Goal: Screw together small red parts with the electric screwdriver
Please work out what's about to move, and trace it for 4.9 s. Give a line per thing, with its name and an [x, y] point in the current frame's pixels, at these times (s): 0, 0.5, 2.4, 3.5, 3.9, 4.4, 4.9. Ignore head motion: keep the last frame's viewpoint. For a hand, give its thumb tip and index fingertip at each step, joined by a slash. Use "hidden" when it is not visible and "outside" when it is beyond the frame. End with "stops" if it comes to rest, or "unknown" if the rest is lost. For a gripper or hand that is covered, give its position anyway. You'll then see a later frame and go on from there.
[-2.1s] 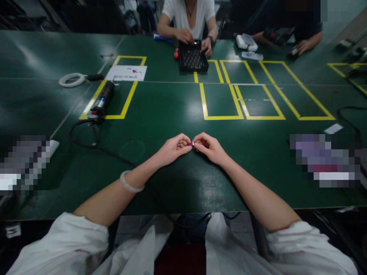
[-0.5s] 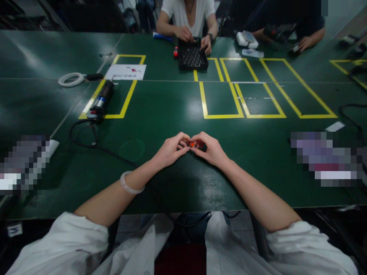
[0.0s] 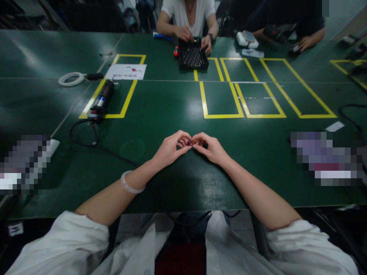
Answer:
black and blue electric screwdriver: [103, 99] [103, 99] hidden [188, 125] [189, 126] [187, 125] [187, 123]

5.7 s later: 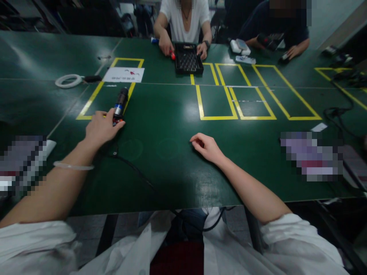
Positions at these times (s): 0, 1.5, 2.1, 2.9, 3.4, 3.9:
black and blue electric screwdriver: [120, 105] [92, 102] stops
left hand: [126, 120]/[115, 110] [188, 145]/[191, 136] [188, 145]/[186, 145] [188, 147]/[185, 143] stops
right hand: [193, 144]/[191, 144] [186, 152]/[186, 147] [187, 149]/[188, 144] [187, 147]/[188, 142] stops

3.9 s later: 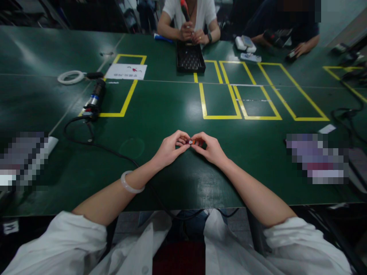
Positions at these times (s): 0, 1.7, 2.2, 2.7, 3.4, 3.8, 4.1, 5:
black and blue electric screwdriver: [96, 99] [96, 98] [98, 98] [134, 105] [183, 125] [184, 126] [182, 126] [169, 120]
left hand: [191, 146]/[189, 141] [105, 116]/[92, 112] [101, 118]/[94, 108] [140, 125]/[130, 113] [186, 149]/[183, 131] [186, 150]/[183, 132] [185, 149]/[183, 130] [173, 138]/[168, 121]

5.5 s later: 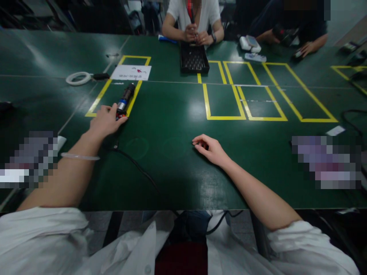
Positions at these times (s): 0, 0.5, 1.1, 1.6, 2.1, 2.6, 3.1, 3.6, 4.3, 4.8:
black and blue electric screwdriver: [124, 102] [107, 97] [112, 92] [108, 99] [108, 99] [108, 99] [108, 99] [108, 99] [108, 99] [111, 99]
left hand: [128, 117]/[117, 106] [116, 110]/[100, 103] [120, 101]/[115, 99] [198, 146]/[200, 133] [194, 141]/[192, 146] [197, 145]/[194, 144] [197, 147]/[193, 142] [195, 147]/[193, 140] [189, 137]/[188, 134] unknown

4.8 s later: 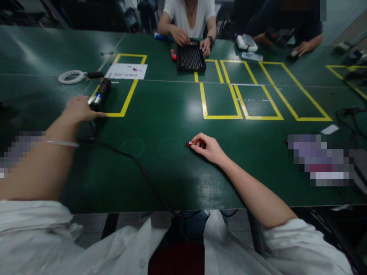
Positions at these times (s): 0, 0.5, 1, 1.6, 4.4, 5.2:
black and blue electric screwdriver: [104, 99] [107, 99] [166, 117] [190, 127] [96, 98] [96, 98]

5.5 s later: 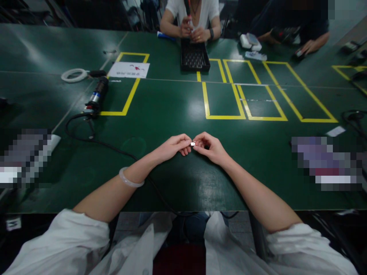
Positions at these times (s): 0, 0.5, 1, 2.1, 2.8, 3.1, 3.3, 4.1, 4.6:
black and blue electric screwdriver: [97, 96] [97, 96] [97, 96] [97, 96] [97, 96] [97, 96] [95, 96] [152, 109] [194, 126]
left hand: [193, 142]/[191, 146] [195, 147]/[192, 143] [193, 148]/[190, 143] [193, 146]/[192, 143] [148, 115]/[145, 105] unknown

